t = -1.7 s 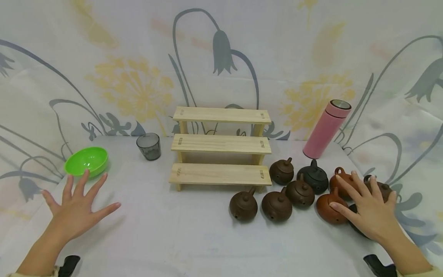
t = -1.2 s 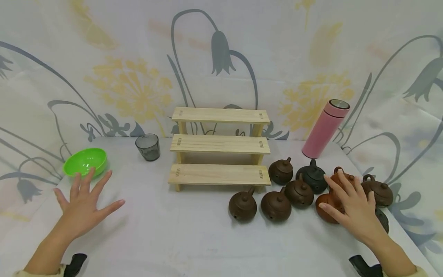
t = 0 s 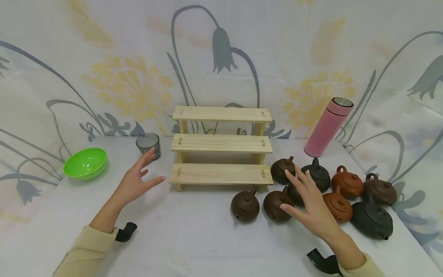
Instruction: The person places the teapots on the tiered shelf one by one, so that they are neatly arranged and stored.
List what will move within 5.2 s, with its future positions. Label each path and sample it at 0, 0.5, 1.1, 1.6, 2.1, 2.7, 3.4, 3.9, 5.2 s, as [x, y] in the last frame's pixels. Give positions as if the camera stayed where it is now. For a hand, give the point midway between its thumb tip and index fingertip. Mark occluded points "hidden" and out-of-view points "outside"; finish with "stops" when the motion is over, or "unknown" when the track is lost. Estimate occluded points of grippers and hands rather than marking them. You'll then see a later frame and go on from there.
brown clay teapot: [245, 207] [245, 207] [245, 207] [245, 206] [241, 208] [239, 209] [231, 191] [221, 157] [200, 108]
left hand: [162, 162] [174, 156] [184, 157] stops
right hand: [284, 187] [271, 190] [252, 202] [244, 205] [242, 208] [236, 211] [229, 192] [219, 158] [197, 108]

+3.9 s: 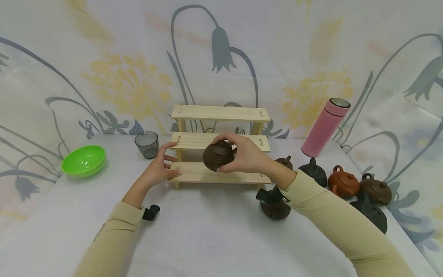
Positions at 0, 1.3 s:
brown clay teapot: [219, 155] [199, 107]
right hand: [217, 157] [196, 107]

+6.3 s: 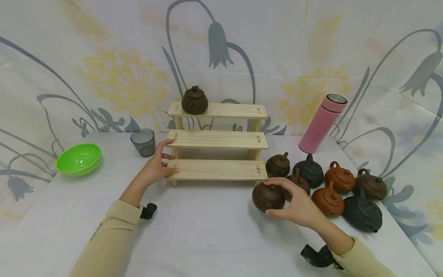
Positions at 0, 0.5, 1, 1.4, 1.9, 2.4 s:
brown clay teapot: [269, 197] [261, 173] [248, 142] [240, 123] [228, 108] [225, 102]
right hand: [266, 196] [261, 171] [248, 140] [239, 118] [228, 104] [226, 98]

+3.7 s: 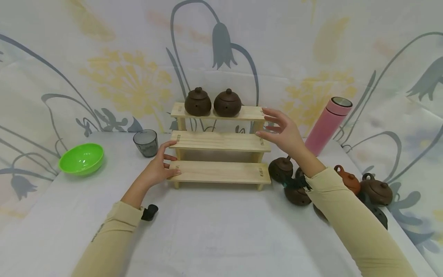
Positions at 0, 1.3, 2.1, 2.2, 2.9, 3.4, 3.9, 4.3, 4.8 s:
brown clay teapot: [297, 194] [297, 194] [289, 195] [288, 195] [283, 182] [273, 138] [262, 110] [256, 107] [255, 107]
right hand: [262, 121] [297, 171] [285, 195] [284, 195] [280, 182] [273, 138] [262, 111] [258, 107] [264, 108]

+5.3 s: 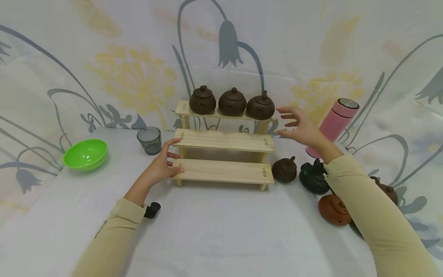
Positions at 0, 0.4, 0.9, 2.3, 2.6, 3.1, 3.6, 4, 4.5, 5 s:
brown clay teapot: [284, 170] [284, 170] [284, 170] [284, 170] [284, 171] [292, 168] [290, 159] [270, 155] [246, 151] [223, 142]
right hand: [279, 121] [282, 134] [282, 148] [283, 167] [284, 168] [292, 165] [291, 156] [272, 152] [248, 147] [223, 139]

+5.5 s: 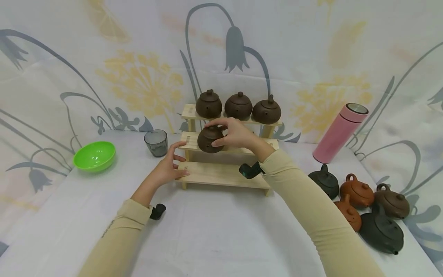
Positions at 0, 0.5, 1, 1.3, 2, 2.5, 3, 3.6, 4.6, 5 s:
small black clay teapot: [324, 183] [324, 183] [324, 183] [324, 183] [324, 183] [324, 183] [324, 183] [324, 183] [299, 182] [294, 181]
right hand: [212, 135] [214, 135] [213, 136] [224, 139] [255, 148] [276, 153] [295, 161] [319, 168] [304, 177] [295, 181]

